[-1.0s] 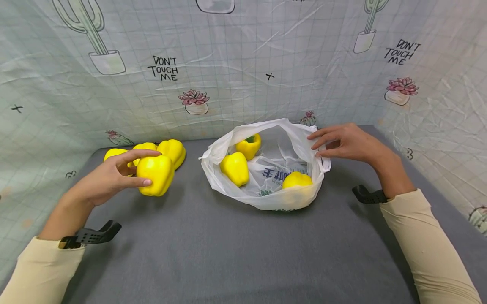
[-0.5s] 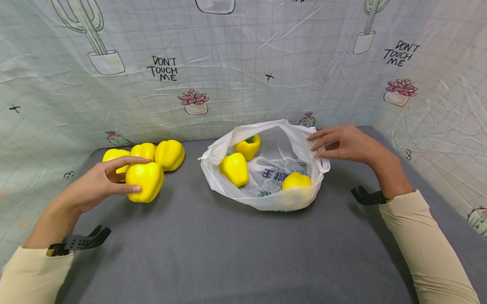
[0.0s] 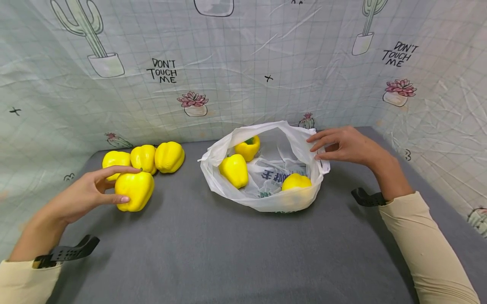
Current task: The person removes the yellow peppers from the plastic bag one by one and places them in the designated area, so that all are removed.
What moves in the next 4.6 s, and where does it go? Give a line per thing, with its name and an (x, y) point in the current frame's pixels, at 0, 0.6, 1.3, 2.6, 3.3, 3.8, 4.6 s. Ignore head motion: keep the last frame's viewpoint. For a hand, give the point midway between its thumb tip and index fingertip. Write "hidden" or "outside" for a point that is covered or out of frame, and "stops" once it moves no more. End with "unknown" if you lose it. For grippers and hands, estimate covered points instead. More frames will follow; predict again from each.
yellow bell pepper: (135, 191) (122, 192) (113, 192) (111, 198) (106, 201) (106, 198) (107, 196)
left hand: (132, 185) (121, 185) (111, 185) (108, 189) (101, 191) (101, 187) (139, 158)

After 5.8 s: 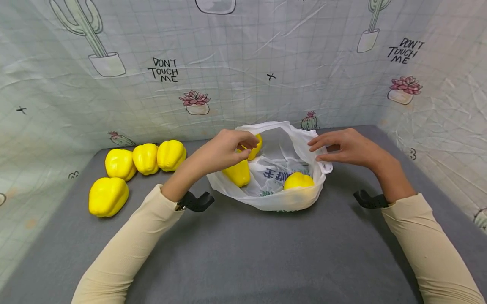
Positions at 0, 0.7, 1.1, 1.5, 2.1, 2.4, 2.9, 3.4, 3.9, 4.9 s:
yellow bell pepper: (299, 183) (299, 183) (299, 183) (299, 184) (294, 182) (293, 178) (293, 170) (293, 168) (289, 158) (283, 154)
left hand: (252, 148) (282, 156) (292, 176) (294, 188) (298, 186) (303, 180) (299, 166) (299, 173) (294, 162) (288, 155)

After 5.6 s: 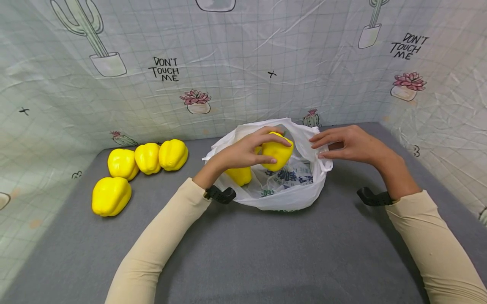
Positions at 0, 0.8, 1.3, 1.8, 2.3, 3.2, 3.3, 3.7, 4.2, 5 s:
yellow bell pepper: (277, 152) (266, 150) (249, 152) (236, 153) (211, 153) (167, 161) (165, 162) (157, 166) (149, 165) (147, 171)
left hand: (282, 154) (271, 152) (252, 154) (239, 155) (213, 154) (168, 162) (166, 163) (160, 168) (150, 166) (149, 173)

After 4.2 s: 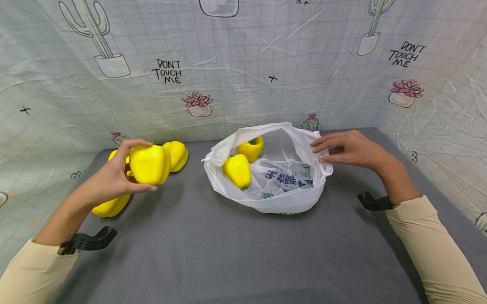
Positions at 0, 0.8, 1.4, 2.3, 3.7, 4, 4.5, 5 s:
yellow bell pepper: (150, 165) (148, 171) (145, 176) (145, 184) (145, 187) (141, 177) stops
left hand: (151, 166) (149, 173) (146, 178) (145, 185) (147, 189) (152, 177) (170, 167) (195, 160)

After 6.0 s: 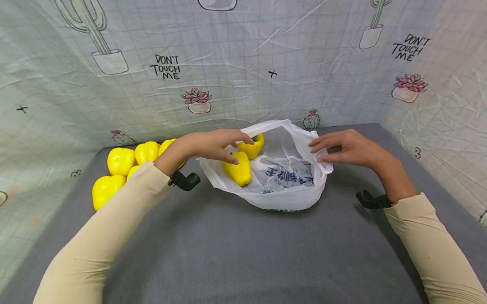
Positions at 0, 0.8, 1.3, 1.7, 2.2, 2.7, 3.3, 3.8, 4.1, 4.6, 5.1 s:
yellow bell pepper: (238, 170) (242, 171) (254, 173) (259, 171) (267, 172) (272, 176) (269, 161) (270, 150) (268, 155) (251, 157) (239, 159)
left hand: (243, 154) (249, 158) (256, 162) (265, 162) (267, 170) (273, 179) (276, 163) (276, 151) (273, 155) (254, 158) (241, 160)

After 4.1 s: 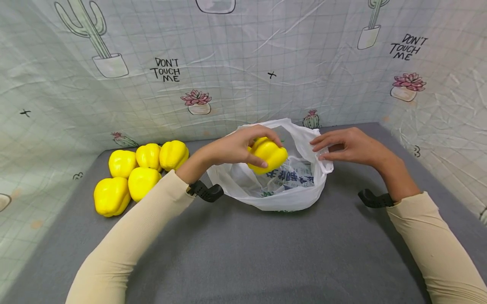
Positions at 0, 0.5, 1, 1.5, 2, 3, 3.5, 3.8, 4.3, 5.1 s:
yellow bell pepper: (267, 156) (251, 158) (239, 161) (220, 159) (196, 160) (180, 163) (175, 162) (170, 158) (170, 157) (171, 167)
left hand: (272, 156) (253, 159) (241, 161) (222, 158) (196, 157) (180, 159) (175, 157) (170, 152) (172, 156) (171, 169)

